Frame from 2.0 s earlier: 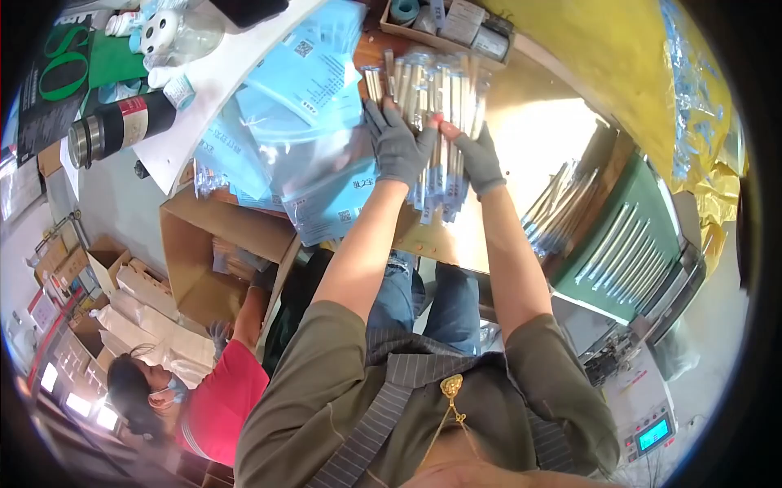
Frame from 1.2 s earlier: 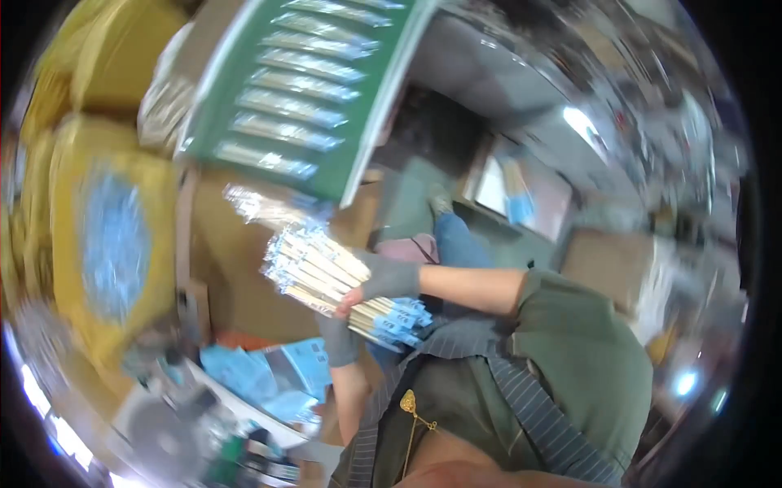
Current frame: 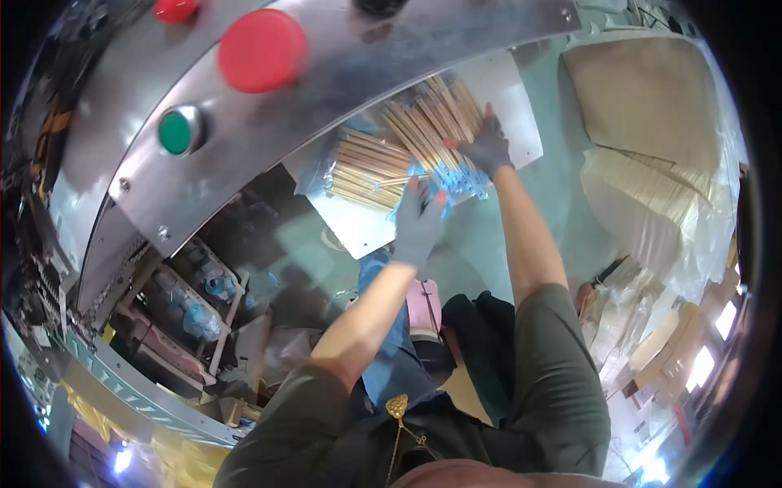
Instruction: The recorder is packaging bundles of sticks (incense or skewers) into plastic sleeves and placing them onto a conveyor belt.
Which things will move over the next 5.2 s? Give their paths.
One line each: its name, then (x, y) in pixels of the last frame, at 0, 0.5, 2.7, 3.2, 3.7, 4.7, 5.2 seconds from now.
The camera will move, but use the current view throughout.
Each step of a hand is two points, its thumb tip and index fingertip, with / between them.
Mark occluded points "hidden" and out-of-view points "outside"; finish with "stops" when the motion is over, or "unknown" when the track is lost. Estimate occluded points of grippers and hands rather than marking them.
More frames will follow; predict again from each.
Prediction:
left hand: (435, 197)/(424, 180) (313, 399)/(307, 392) (336, 437)/(338, 429) (393, 414)/(395, 407) (367, 431)/(367, 430) (357, 460)/(358, 457) (344, 445)/(343, 441)
right hand: (444, 146)/(486, 107) (411, 132)/(422, 112) (284, 437)/(258, 438) (149, 383)/(134, 376) (260, 468)/(247, 457) (292, 285)/(289, 281) (376, 182)/(372, 153)

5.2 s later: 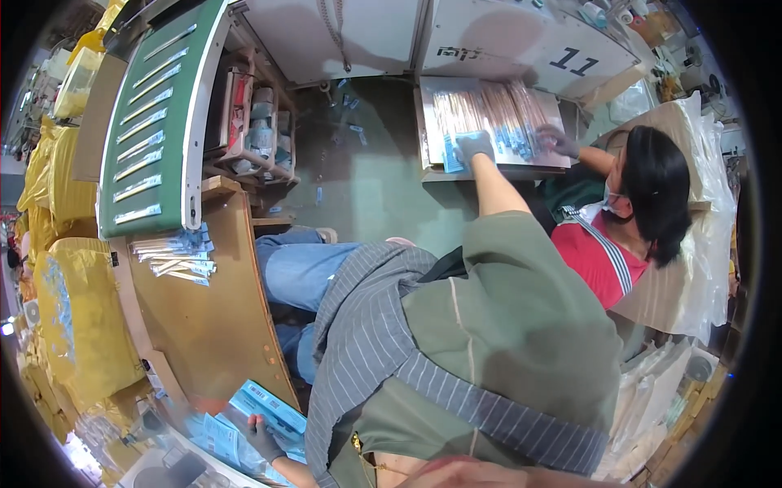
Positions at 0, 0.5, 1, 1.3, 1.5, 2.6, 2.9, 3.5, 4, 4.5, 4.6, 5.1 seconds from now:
bundle of wrapped sticks: (174, 255) (174, 255) (174, 255) (174, 255) (174, 255) (185, 254) (191, 297) (154, 348) (238, 368) (269, 370) (269, 368) (288, 346)
blue and clear plastic bag: (254, 425) (227, 378) (191, 383) (186, 425) (198, 433) (205, 399) (205, 399) (205, 399) (205, 399) (216, 394) (214, 393) (204, 387)
left hand: (257, 419)/(256, 417) (230, 367)/(233, 364) (181, 380)/(187, 377) (171, 426)/(178, 425) (189, 475)/(185, 476) (169, 288)/(178, 276) (170, 309)/(176, 296) (159, 352)/(158, 338) (234, 362)/(222, 334) (262, 384)/(251, 385) (255, 383)/(249, 387) (226, 362)/(237, 358)
right hand: (458, 144)/(462, 129) (246, 355)/(225, 356) (209, 367)/(181, 345) (157, 357)/(127, 338) (150, 311)/(131, 297) (158, 259)/(152, 229) (149, 274)/(161, 247) (158, 354)/(141, 325) (194, 385)/(157, 353) (221, 365)/(230, 363) (222, 364)/(230, 364) (230, 341)/(235, 341)

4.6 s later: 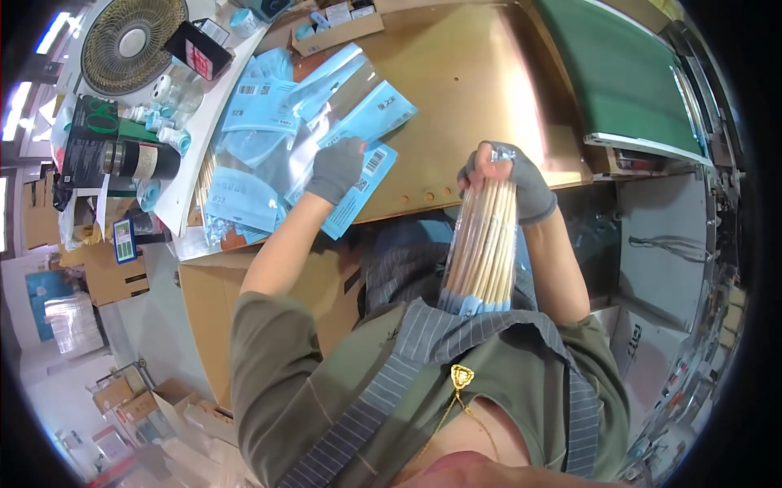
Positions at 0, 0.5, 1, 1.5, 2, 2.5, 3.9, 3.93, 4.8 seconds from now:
bundle of wrapped sticks: (484, 232) (485, 235) (497, 247) (494, 258) (486, 259) (477, 250) (242, 331) (225, 339) hidden
blue and clear plastic bag: (348, 100) (427, 116) (425, 143) (411, 146) (401, 145) (427, 127) (347, 124) (322, 154) hidden
left hand: (362, 154)/(353, 144) (456, 151)/(448, 160) (462, 158)/(453, 159) (456, 149)/(453, 154) (439, 147)/(422, 159) (456, 162)/(461, 148) (211, 146)/(267, 158) (210, 171)/(269, 182) (204, 221)/(182, 200)
right hand: (491, 167)/(479, 172) (481, 162)/(473, 163) (489, 167)/(463, 148) (488, 168)/(469, 149) (465, 166)/(449, 145) (454, 166)/(447, 152) (233, 39)/(221, 61) (166, 97)/(165, 116) (526, 170)/(535, 141)

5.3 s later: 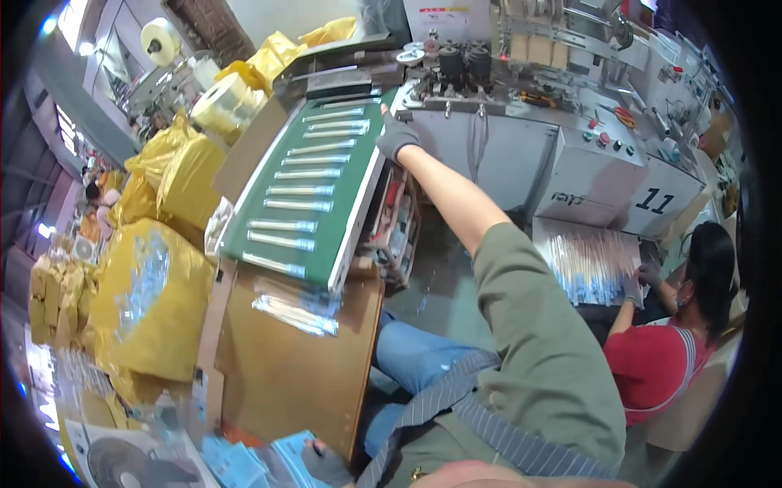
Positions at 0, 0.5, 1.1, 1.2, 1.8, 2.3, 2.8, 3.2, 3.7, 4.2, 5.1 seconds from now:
blue and clear plastic bag: (275, 464) (275, 464) (275, 464) (275, 464) (275, 464) (275, 464) (297, 471) (246, 457) (305, 396) (287, 423) (142, 421)
left hand: (318, 437)/(315, 439) (354, 401)/(352, 400) (360, 384)/(357, 391) (358, 389)/(358, 398) (363, 365)/(363, 377) (334, 415)/(329, 418) (323, 474)/(325, 479) (259, 445)/(254, 450) (329, 378)/(332, 374) (278, 420)/(288, 420) (226, 451)/(227, 449)
right hand: (381, 138)/(386, 103) (364, 109)/(367, 85) (371, 111)/(378, 99) (377, 108)/(382, 96) (375, 104)/(387, 93) (411, 179)/(402, 171) (378, 363)/(369, 350) (342, 395)/(338, 379) (332, 358)/(333, 359) (290, 422)/(287, 419) (314, 459)/(340, 466)

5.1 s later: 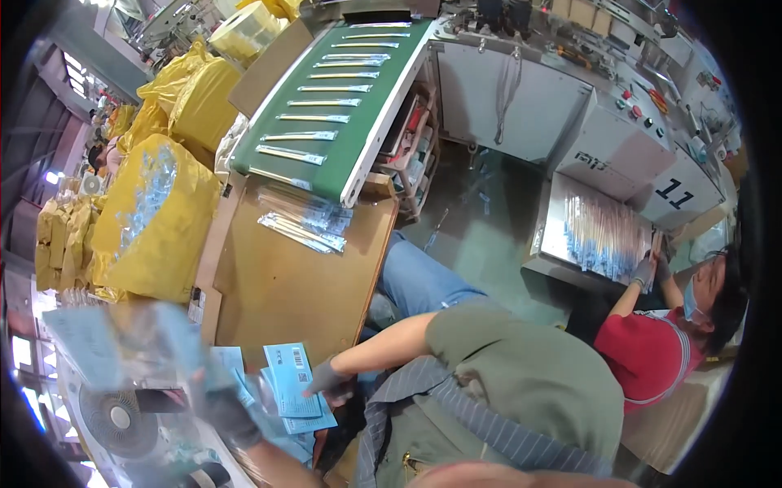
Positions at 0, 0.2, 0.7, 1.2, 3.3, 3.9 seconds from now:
blue and clear plastic bag: (128, 345) (245, 325) (226, 285) (184, 324) (273, 235) (287, 256)
bundle of wrapped sticks: (303, 221) (303, 221) (303, 221) (303, 221) (358, 333) (385, 327)
left hand: (211, 378)/(211, 376) (290, 324)/(287, 317) (244, 322)/(239, 311) (264, 327)/(237, 334) (261, 271)/(254, 266) (317, 290)/(317, 293)
right hand: (299, 392)/(324, 402) (290, 337)/(305, 327) (282, 272)/(290, 259) (334, 63)/(361, 52) (315, 313)/(278, 281) (331, 287)/(320, 294)

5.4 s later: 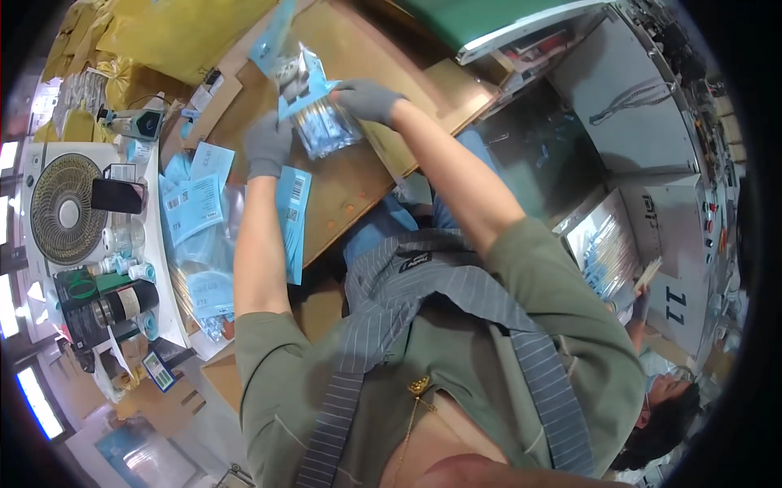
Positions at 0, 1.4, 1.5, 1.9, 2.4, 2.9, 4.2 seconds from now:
blue and clear plastic bag: (291, 67) (284, 78) (246, 53) (305, 37) (198, 292) (270, 403) hidden
bundle of wrapped sticks: (313, 107) (291, 98) (245, 60) (326, 64) (206, 294) (263, 405) hidden
blue and clear plastic bag: (279, 226) (279, 226) (279, 226) (279, 226) (279, 226) (279, 226) (294, 161)
left hand: (283, 121)/(276, 128) (247, 95)/(251, 92) (212, 81)/(211, 83) (218, 42)/(218, 64) (267, 282)/(228, 256) (283, 422)/(281, 406) (347, 184)/(339, 175)
right hand: (327, 92)/(324, 93) (301, 58)/(306, 46) (283, 16)/(288, 2) outside (141, 380)/(137, 358) (257, 378)/(233, 367) (343, 176)/(359, 168)

